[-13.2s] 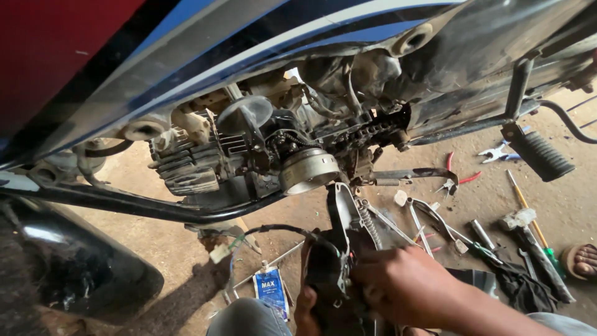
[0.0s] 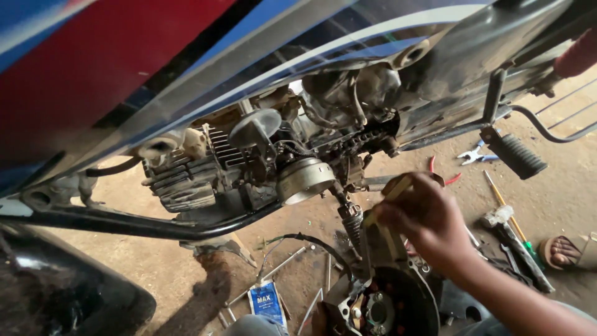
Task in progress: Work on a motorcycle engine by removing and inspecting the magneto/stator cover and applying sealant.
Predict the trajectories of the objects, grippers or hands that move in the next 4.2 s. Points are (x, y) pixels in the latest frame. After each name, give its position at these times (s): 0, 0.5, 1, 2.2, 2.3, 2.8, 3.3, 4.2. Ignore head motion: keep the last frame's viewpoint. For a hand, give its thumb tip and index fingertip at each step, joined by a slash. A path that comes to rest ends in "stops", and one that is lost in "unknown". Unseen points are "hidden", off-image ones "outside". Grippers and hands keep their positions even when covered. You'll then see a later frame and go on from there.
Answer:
flat metal scraper blade: (388, 200) (389, 192) (372, 206) (327, 254) (328, 254) (328, 254) (330, 251) (322, 288)
right hand: (390, 203)/(393, 184) (382, 208)/(385, 191) (374, 212)/(373, 192) (325, 260)/(327, 241) (324, 258)/(327, 240) (327, 258)/(328, 240) (328, 254)/(330, 239) (336, 288)/(329, 275)

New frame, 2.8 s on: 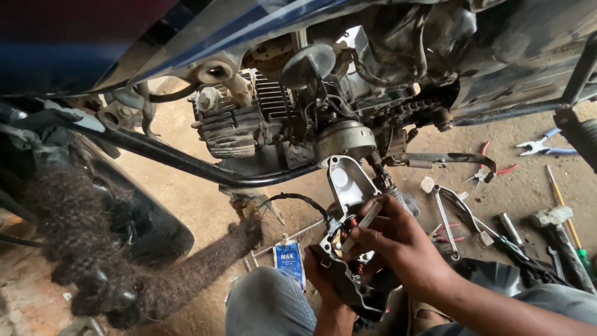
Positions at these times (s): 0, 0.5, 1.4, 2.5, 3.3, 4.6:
black stator cover with wire lead: (356, 243) (359, 242) (361, 240) (307, 233) (318, 215) (326, 199)
dirty dark rag: hidden hidden hidden (356, 304) (356, 304) (363, 201)
flat metal scraper blade: (362, 227) (364, 225) (354, 257) hidden hidden hidden
left hand: (304, 253)/(344, 238) (307, 252)/(350, 237) (306, 249)/(334, 234) (277, 258)/(275, 218) (293, 225)/(308, 204) (344, 208)/(291, 190)
right hand: (360, 230)/(363, 214) (362, 227)/(365, 213) (368, 260)/(364, 245) (411, 251)/(410, 229) (376, 277)/(373, 266) (384, 213)/(379, 197)

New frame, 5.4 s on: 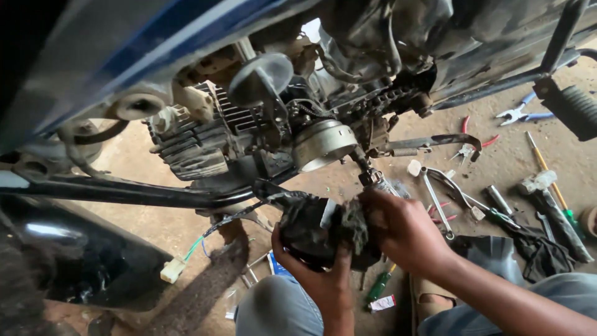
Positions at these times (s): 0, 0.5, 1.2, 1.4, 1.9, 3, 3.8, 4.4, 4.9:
black stator cover with wire lead: (319, 231) (318, 235) (322, 233) (314, 236) (323, 233) (319, 232) (323, 233) (320, 236) (330, 238)
dirty dark rag: (355, 225) (345, 230) (348, 231) (416, 149) (391, 262) (405, 241) (380, 237) (397, 213) (377, 266)
left hand: (345, 243)/(279, 228) (343, 249)/(280, 229) (340, 249)/(274, 229) (326, 244)/(267, 233) (332, 239)/(274, 228) (318, 238)/(270, 229) (332, 244)/(275, 226) (319, 244)/(276, 221) (317, 244)/(293, 216)
right hand: (378, 221)/(365, 194) (368, 242)/(359, 213) (383, 228)/(374, 200) (417, 187)/(422, 153) (399, 270)/(381, 261) (417, 247)/(396, 223) (379, 255)/(363, 229) (405, 209)/(391, 191) (395, 288)/(369, 273)

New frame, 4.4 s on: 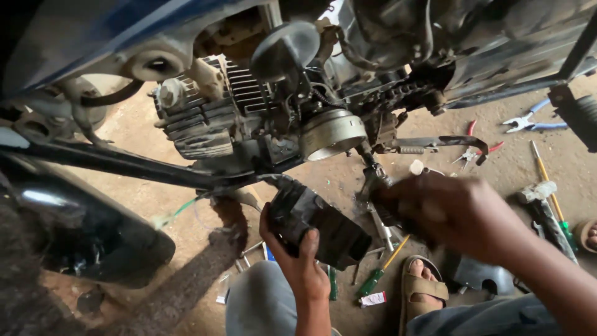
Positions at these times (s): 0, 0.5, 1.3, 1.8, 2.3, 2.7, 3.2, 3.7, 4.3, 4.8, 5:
black stator cover with wire lead: (315, 224) (325, 227) (322, 229) (343, 228) (376, 226) (369, 238) (372, 227) (360, 227) (358, 238) (339, 237) (345, 232)
dirty dark rag: (396, 205) (371, 257) (368, 251) (392, 228) (406, 245) (417, 241) (431, 237) (436, 227) (444, 214) (371, 239) (394, 214)
left hand: (313, 231)/(271, 205) (312, 232)/(289, 202) (311, 234)/(286, 207) (332, 228)/(308, 205) (351, 221)/(340, 199) (332, 241)/(362, 230) (350, 227)/(336, 198) (346, 223)/(330, 197) (320, 229)/(342, 215) (308, 233)/(338, 215) (306, 232)/(328, 218)
right hand: (405, 203)/(391, 184) (387, 282)/(362, 265) (385, 278)/(360, 260) (392, 247)/(391, 220) (388, 274)/(403, 232) (411, 269)/(408, 253) (431, 268)/(431, 232) (417, 286)/(392, 258) (435, 222)/(438, 207) (384, 280)/(364, 260) (402, 237)/(390, 224)

